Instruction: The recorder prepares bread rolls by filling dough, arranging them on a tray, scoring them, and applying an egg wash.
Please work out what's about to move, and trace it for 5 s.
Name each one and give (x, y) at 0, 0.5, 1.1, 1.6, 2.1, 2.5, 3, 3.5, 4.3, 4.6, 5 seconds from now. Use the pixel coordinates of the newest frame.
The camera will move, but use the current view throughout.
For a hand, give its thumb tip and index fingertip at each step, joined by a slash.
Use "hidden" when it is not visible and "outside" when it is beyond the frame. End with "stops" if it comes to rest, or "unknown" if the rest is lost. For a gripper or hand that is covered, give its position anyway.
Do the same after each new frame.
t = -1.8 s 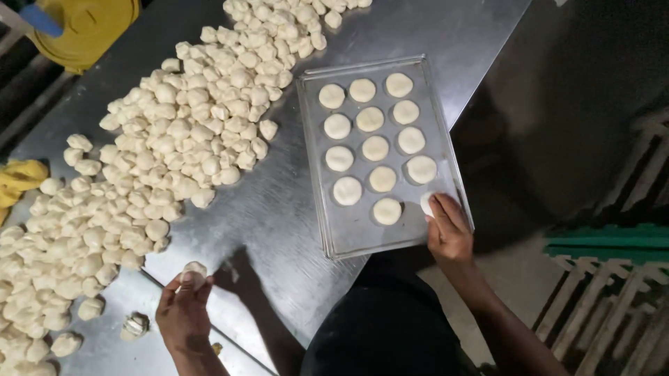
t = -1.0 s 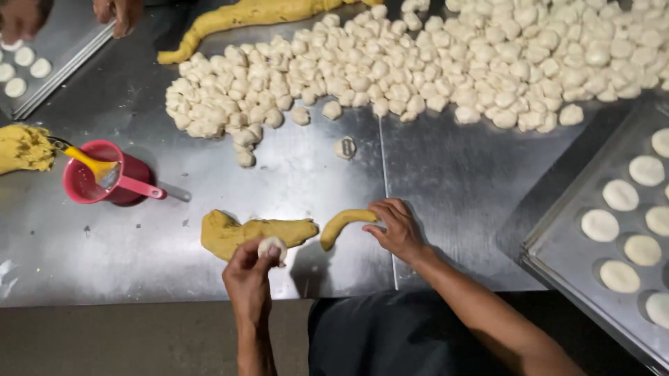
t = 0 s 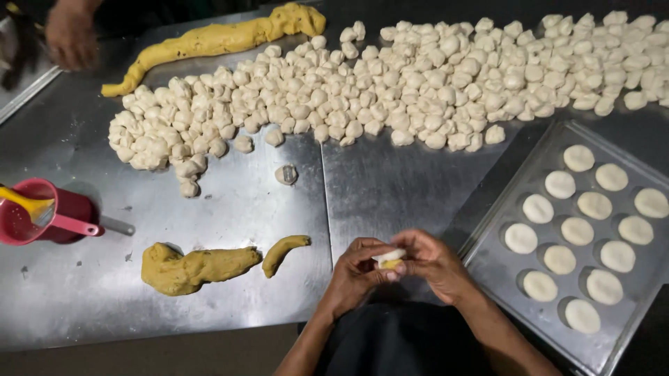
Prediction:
white dough piece: (389, 258) (411, 253) (416, 248) (412, 265) (426, 304) (492, 279) (506, 281) stops
small white dough ball: hidden hidden hidden hidden (311, 136) (356, 207) (371, 223) stops
left hand: (392, 271)/(393, 250) (406, 261)/(406, 249) (345, 255)/(349, 231) (320, 247)/(325, 236) (329, 135)/(320, 133) (355, 205)/(347, 195) (491, 305)/(505, 284) (510, 308)/(520, 274) (474, 292)/(471, 267) (458, 286)/(457, 265) (459, 280)/(457, 260)
right hand: (399, 263)/(399, 241) (414, 254)/(410, 246) (418, 242)/(416, 234) (398, 217)/(424, 195) (435, 304)/(431, 293) (489, 289)/(502, 275) (529, 323)/(550, 298) (533, 306)/(555, 279) outside (645, 168)/outside (577, 131)/(624, 121)

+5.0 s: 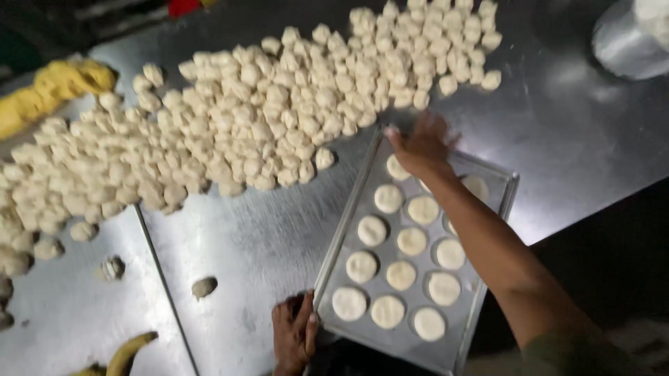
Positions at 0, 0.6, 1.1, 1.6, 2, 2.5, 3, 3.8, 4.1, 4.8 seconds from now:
right hand: (389, 131)/(429, 109) (347, 174)/(382, 146) (324, 241)/(344, 203) (338, 281)/(345, 244) (369, 240)/(389, 207) (386, 198)/(409, 165) (416, 142)/(447, 118) (434, 180)/(472, 162) (419, 216)/(453, 189) (405, 288)/(426, 259)

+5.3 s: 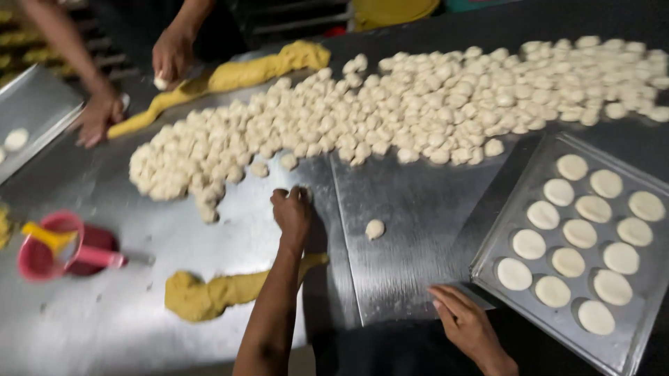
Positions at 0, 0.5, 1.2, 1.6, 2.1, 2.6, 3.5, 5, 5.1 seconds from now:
small razor blade: (306, 203) (308, 208) (509, 281) (502, 271) (495, 266) (515, 259) (518, 237) (552, 182) (556, 180)
left hand: (306, 196)/(299, 187) (317, 209)/(315, 205) (490, 277)/(482, 259) (472, 267)/(464, 252) (471, 268)/(462, 252) (475, 269)/(466, 252) (474, 268)/(463, 250) (473, 262)/(464, 245) (473, 261)/(463, 242)
right hand: (437, 302)/(433, 288) (449, 310)/(446, 296) (514, 290)/(513, 282) (508, 276)/(509, 268) (501, 269)/(501, 264) (521, 260)/(521, 255) (523, 236)/(522, 232) (562, 182)/(562, 180) (563, 178)/(563, 175)

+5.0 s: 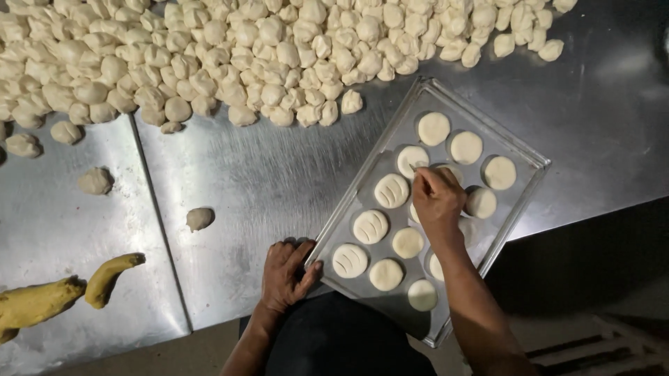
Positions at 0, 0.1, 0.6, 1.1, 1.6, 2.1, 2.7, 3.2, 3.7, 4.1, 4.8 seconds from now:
small razor blade: (414, 169) (419, 167) (427, 156) (429, 125) (451, 125) (384, 289) (395, 272) (410, 251) (430, 230) (431, 215) (446, 182)
right hand: (423, 172)/(422, 170) (425, 166)/(424, 164) (428, 160)/(427, 156) (438, 132)/(436, 128) (457, 125)/(457, 124) (388, 295)/(391, 288) (398, 277)/(399, 271) (415, 254)/(415, 250) (435, 235)/(436, 229) (438, 219)/(437, 215) (452, 187)/(453, 188)

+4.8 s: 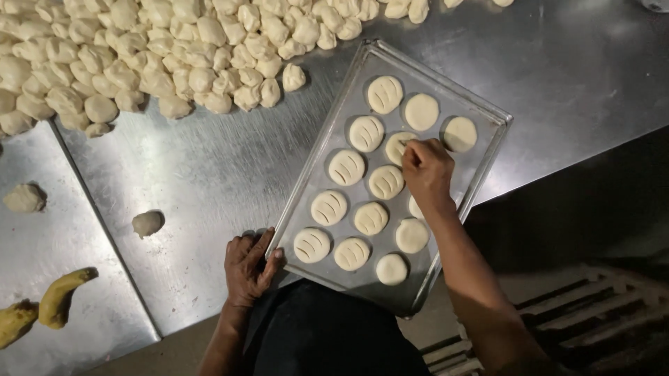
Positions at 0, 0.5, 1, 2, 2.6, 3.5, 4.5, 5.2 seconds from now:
small razor blade: (403, 143) (424, 118) (433, 104) (399, 268) (422, 248) (435, 203) (465, 173) (476, 135)
right hand: (410, 148)/(411, 149) (430, 124)/(429, 119) (438, 106)/(435, 103) (403, 272)/(404, 264) (422, 247)/(422, 241) (438, 208)/(438, 201) (465, 172)/(466, 170) (483, 136)/(482, 133)

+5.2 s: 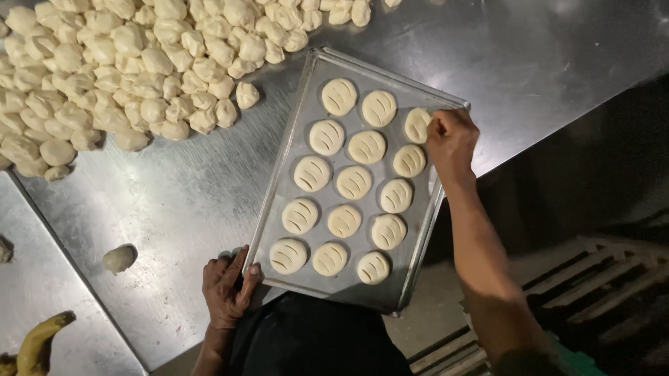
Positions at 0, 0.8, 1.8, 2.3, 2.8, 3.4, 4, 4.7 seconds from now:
small razor blade: (431, 115) (134, 237) (83, 233) stops
pink plastic cup with handle: hidden hidden outside (43, 350) (104, 316) (111, 318) (114, 319) (130, 332)
left hand: (256, 263)/(246, 245) (145, 324)/(135, 311) outside outside (117, 367)/(135, 350) (139, 366)/(158, 355) (139, 366)/(157, 352) outside
right hand: (440, 115)/(438, 112) (139, 234)/(136, 226) (142, 261)/(141, 244) (33, 314)/(4, 263) outside/(31, 370) (107, 367)/(73, 368) (74, 367)/(62, 364) (282, 251)/(286, 235)

